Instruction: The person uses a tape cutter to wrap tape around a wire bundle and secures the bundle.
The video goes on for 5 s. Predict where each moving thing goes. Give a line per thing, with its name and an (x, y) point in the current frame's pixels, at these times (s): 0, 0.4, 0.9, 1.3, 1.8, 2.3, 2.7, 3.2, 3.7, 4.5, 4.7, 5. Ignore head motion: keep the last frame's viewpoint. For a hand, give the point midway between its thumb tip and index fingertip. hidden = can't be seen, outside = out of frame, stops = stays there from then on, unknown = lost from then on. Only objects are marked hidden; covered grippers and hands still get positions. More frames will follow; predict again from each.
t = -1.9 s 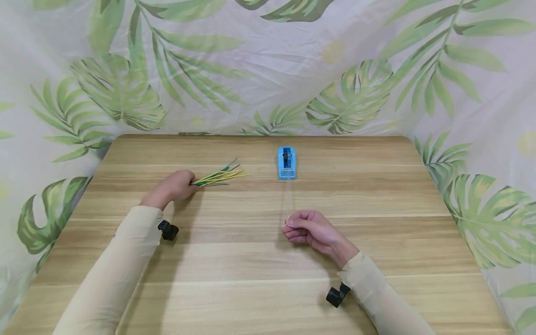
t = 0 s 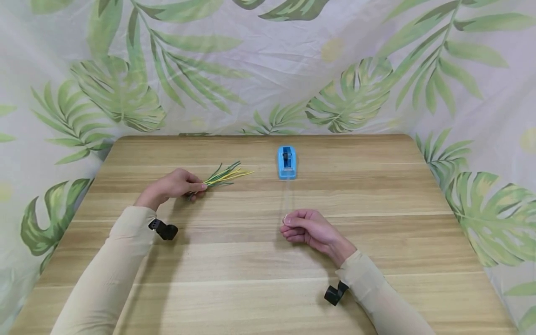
green and yellow wire bundle: (216, 180) (216, 181) (215, 181) (214, 179) (224, 182) (236, 189) (248, 194) (263, 198) (281, 201) (301, 205) stops
left hand: (197, 190) (196, 189) (195, 188) (195, 186) (202, 189) (215, 193) (226, 198) (242, 201) (258, 204) (278, 207) stops
right hand: (274, 222) (275, 222) (274, 222) (274, 221) (275, 219) (277, 216) (280, 214) (283, 212) (285, 210) (285, 210) stops

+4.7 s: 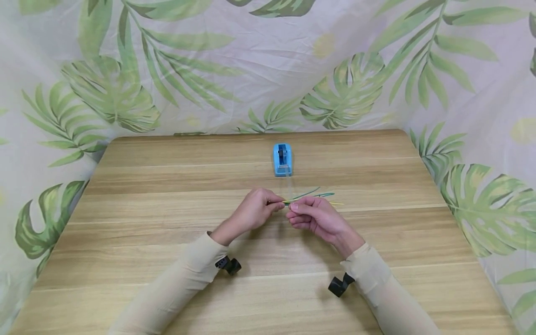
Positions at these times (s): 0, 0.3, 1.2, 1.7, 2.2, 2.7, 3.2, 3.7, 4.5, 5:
right hand: (281, 207) (280, 210) (278, 214) (278, 211) (278, 205) (277, 202) (278, 198) (279, 197) (277, 199) (280, 190)

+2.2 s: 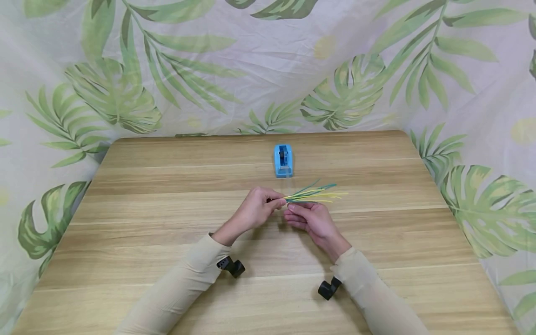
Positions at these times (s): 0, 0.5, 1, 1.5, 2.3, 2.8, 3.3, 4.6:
right hand: (278, 205) (278, 203) (279, 199) (280, 197) (278, 200) (281, 190) (307, 183) (288, 200)

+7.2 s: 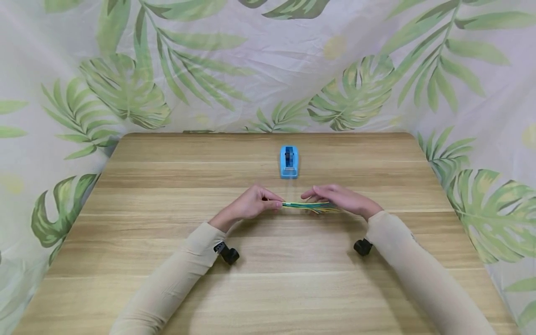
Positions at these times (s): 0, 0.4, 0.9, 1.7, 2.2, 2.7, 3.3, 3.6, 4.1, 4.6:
right hand: (297, 193) (293, 199) (292, 208) (291, 207) (292, 207) (293, 206) (292, 205) (291, 204) (291, 197) (292, 191)

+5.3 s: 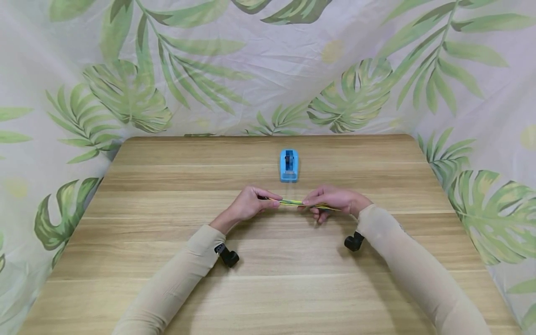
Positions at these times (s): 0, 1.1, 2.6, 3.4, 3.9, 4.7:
right hand: (292, 207) (293, 205) (294, 201) (293, 200) (293, 184) (293, 195)

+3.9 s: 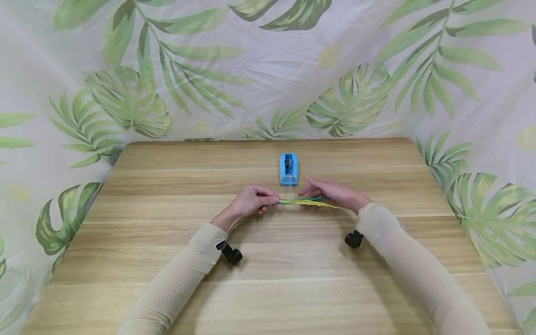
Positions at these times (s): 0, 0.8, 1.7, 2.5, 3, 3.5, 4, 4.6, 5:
right hand: (293, 187) (293, 198) (294, 203) (293, 200) (292, 199) (291, 197) (292, 181) (293, 185) (292, 194)

